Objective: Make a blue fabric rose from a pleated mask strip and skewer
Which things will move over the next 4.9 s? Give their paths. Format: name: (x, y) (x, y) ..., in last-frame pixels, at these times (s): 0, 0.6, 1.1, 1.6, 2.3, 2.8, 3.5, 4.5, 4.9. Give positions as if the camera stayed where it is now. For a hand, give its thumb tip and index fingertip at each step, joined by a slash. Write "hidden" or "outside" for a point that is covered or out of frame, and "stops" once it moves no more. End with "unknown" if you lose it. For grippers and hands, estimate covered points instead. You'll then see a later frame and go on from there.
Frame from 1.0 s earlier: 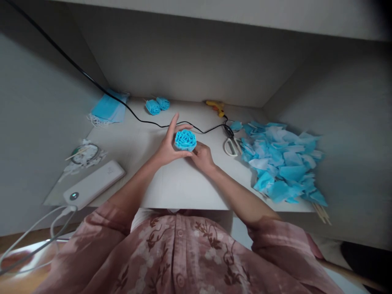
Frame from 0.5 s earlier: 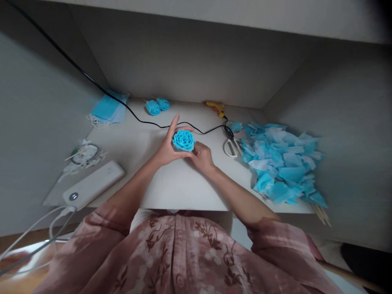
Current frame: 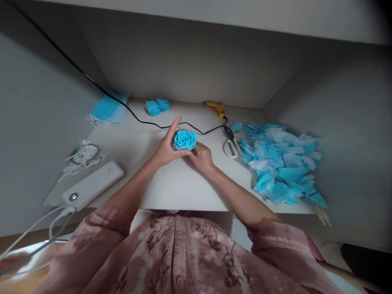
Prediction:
blue fabric rose on skewer: (185, 140) (186, 136) (182, 138) (179, 134) (179, 136) (182, 136) (180, 141) (182, 141) (189, 137)
left hand: (191, 157)/(180, 116) (187, 154)/(173, 110) (187, 152)/(175, 111) (184, 148)/(170, 108) (185, 147)/(173, 111) (184, 155)/(171, 108) (188, 151)/(178, 113) (190, 151)/(180, 115) (183, 154)/(178, 111)

